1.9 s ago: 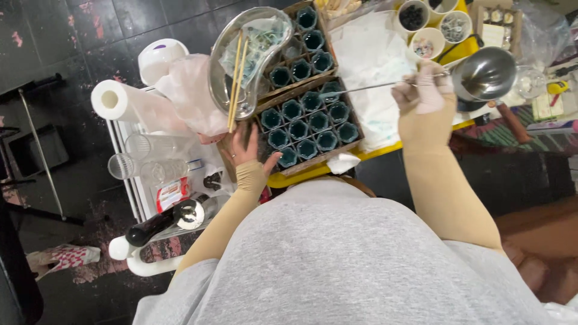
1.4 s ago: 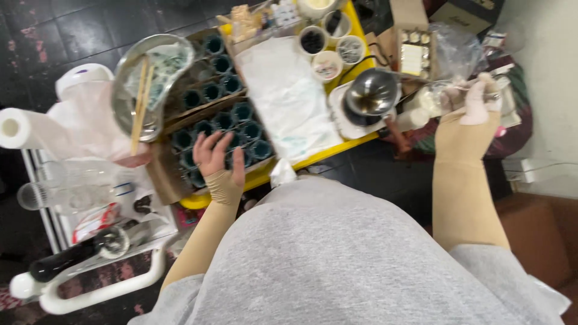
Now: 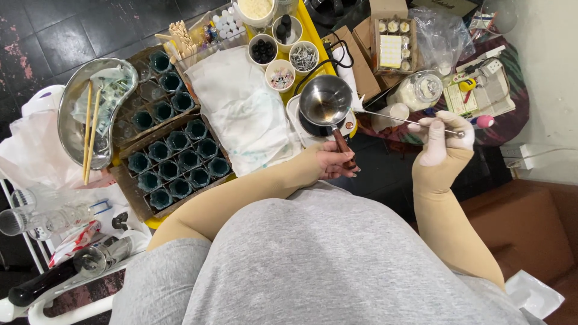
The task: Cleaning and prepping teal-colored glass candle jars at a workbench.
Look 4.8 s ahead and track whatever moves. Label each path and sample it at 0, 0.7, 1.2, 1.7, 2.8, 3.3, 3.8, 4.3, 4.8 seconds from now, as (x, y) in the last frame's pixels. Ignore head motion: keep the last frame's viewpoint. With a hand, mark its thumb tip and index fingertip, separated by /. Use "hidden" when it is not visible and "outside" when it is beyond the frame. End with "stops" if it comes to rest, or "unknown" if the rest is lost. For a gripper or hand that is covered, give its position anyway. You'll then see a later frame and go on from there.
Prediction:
long thin metal spoon: (408, 122) (411, 107) (429, 105) (422, 111) (403, 95) (425, 98) (328, 95) (137, 118) (138, 111)
small white paper towel: (248, 182) (248, 182) (248, 182) (256, 173) (315, 153) (303, 156) (239, 177) (195, 197) (196, 197)
left hand: (351, 154)/(351, 156) (353, 152)/(358, 153) (273, 154)/(272, 143) (238, 177)/(248, 165) (337, 127)/(332, 138) (313, 130)/(313, 139) (210, 150)/(226, 157) (151, 176)/(166, 182) (155, 177)/(167, 182)
right hand: (438, 121)/(444, 115) (447, 102)/(453, 97) (472, 105)/(476, 100) (464, 115)/(467, 111) (435, 99)/(439, 91) (470, 98)/(472, 90) (376, 87)/(367, 80) (142, 108)/(140, 113) (139, 100)/(141, 104)

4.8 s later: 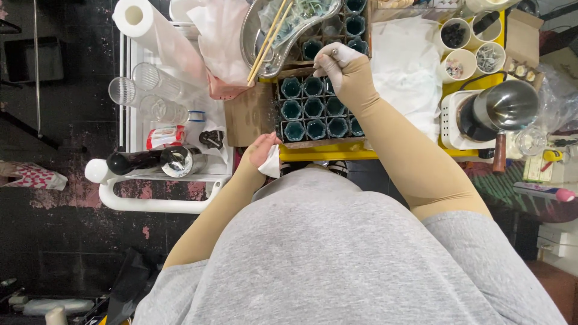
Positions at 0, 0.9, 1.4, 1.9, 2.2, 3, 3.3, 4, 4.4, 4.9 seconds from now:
long thin metal spoon: (312, 67) (505, 113) (520, 158) (514, 161) (525, 171) (518, 162) (518, 151) (536, 159) (542, 137) (536, 140)
small white paper towel: (270, 162) (285, 150) (320, 138) (336, 133) (332, 133) (330, 134) (331, 134) (331, 137) (329, 138) (334, 140)
left hand: (272, 133)/(278, 142) (285, 119)/(296, 131) (310, 131)/(316, 114) (335, 128)/(339, 123) (334, 129)/(336, 126) (330, 129)/(331, 127) (330, 131)/(331, 128) (331, 132)/(332, 128) (330, 134)/(331, 130) (335, 136)/(333, 131)
right hand: (321, 57)/(318, 61) (553, 121)/(536, 106) (559, 185)/(555, 176) (548, 183)/(547, 174) (562, 194)/(562, 186) (563, 186)/(558, 176) (563, 176)/(561, 165) (577, 178)/(577, 167) outside (573, 141)/(572, 132)

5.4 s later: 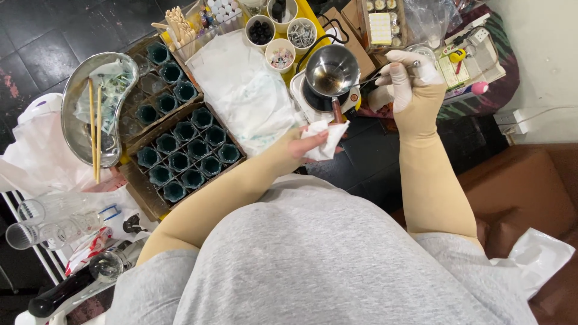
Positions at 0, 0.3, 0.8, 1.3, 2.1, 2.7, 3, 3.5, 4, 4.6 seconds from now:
long thin metal spoon: (377, 77) (381, 70) (360, 102) (356, 109) (387, 91) (399, 105) (419, 87) (403, 88) (468, 84) (342, 101)
small white paper towel: (325, 140) (328, 143) (334, 140) (336, 145) (339, 145) (339, 144) (340, 144) (340, 143) (330, 146) (197, 178)
left hand: (325, 135)/(334, 130) (328, 136)/(335, 133) (333, 133)/(342, 130) (334, 141)/(339, 142) (338, 140)/(345, 140) (339, 138)/(347, 136) (339, 139)/(349, 137) (339, 138)/(347, 135) (329, 141)/(338, 136) (190, 174)/(206, 167)
right hand: (394, 64)/(393, 56) (406, 61)/(404, 52) (364, 121)/(362, 118) (359, 116)/(357, 113) (412, 100)/(419, 85) (418, 114)/(424, 101) (447, 94)/(448, 88) (437, 85)/(438, 76) (489, 83)/(489, 77) (265, 161)/(243, 157)

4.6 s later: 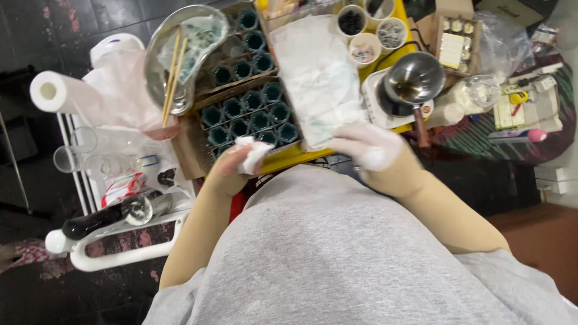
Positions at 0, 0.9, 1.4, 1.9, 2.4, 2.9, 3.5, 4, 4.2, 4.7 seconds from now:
long thin metal spoon: (447, 107) (245, 100) (243, 98) (244, 104) (247, 104) (248, 103) (228, 115) stops
small white paper towel: (254, 154) (213, 160) (212, 162) (214, 163) (214, 163) (215, 163) (228, 156) (265, 132) (275, 139) (267, 128)
left hand: (250, 149)/(263, 146) (205, 154)/(222, 146) (204, 156)/(221, 147) (207, 156)/(223, 147) (208, 156)/(223, 147) (208, 156)/(225, 146) (218, 155)/(229, 139) (258, 140)/(256, 122) (267, 147)/(269, 143) (265, 150)/(260, 146)
right hand: (351, 149)/(335, 141) (284, 126)/(256, 131) (283, 128)/(260, 127) (279, 130)/(256, 126) (284, 131)/(260, 129) (283, 129)/(259, 125) (279, 109)/(255, 92) (267, 139)/(266, 126) (284, 126)/(280, 128) (291, 130)/(275, 115)

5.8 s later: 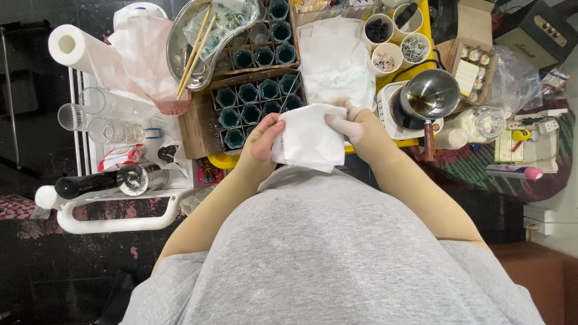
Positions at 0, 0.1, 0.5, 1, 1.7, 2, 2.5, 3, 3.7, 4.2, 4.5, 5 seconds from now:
small white paper towel: (310, 137) (309, 136) (306, 130) (307, 128) (343, 114) (333, 123) (313, 116) (313, 121) (328, 126) (323, 123) (324, 128) (323, 135)
left hand: (280, 123)/(284, 124) (280, 123)/(284, 123) (281, 126)/(284, 117) (276, 119)/(287, 117) (321, 146)/(314, 110) (319, 127)/(323, 122) (303, 128)/(280, 97) (299, 132)/(299, 110) (305, 118)/(306, 113) (294, 117)/(293, 104) (308, 127)/(311, 122) (301, 138)/(281, 92)
right hand: (329, 118)/(323, 110) (326, 119)/(329, 102) (314, 175)/(315, 131) (336, 134)/(328, 126) (381, 71)/(363, 69) (367, 76)/(346, 82) (337, 132)/(334, 106) (332, 132)/(335, 113) (348, 118)/(357, 98) (345, 115)/(356, 79) (335, 130)/(326, 124) (346, 138)/(337, 131)

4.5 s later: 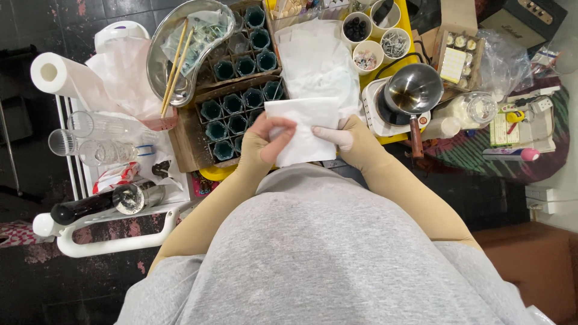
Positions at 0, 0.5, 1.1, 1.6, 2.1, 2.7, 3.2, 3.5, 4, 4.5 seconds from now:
small white paper towel: (304, 130) (304, 137) (302, 139) (289, 143) (285, 133) (289, 149) (276, 147) (265, 154) (235, 165) (228, 161)
left hand: (289, 130)/(291, 125) (283, 141)/(259, 99) (270, 131)/(279, 112) (278, 140)/(280, 135) (282, 141)/(266, 112) (269, 146)/(275, 137) (270, 147)/(258, 127) (258, 158)/(261, 158) (238, 172)/(240, 166) (236, 171)/(234, 164)
right hand: (315, 130)/(307, 125) (328, 137)/(318, 131) (341, 137)/(324, 144) (325, 153)/(311, 143) (295, 134)/(296, 133) (303, 140)/(297, 144) (291, 147)/(280, 143) (280, 156)/(277, 154) (286, 132)/(278, 130) (304, 117)/(296, 115)

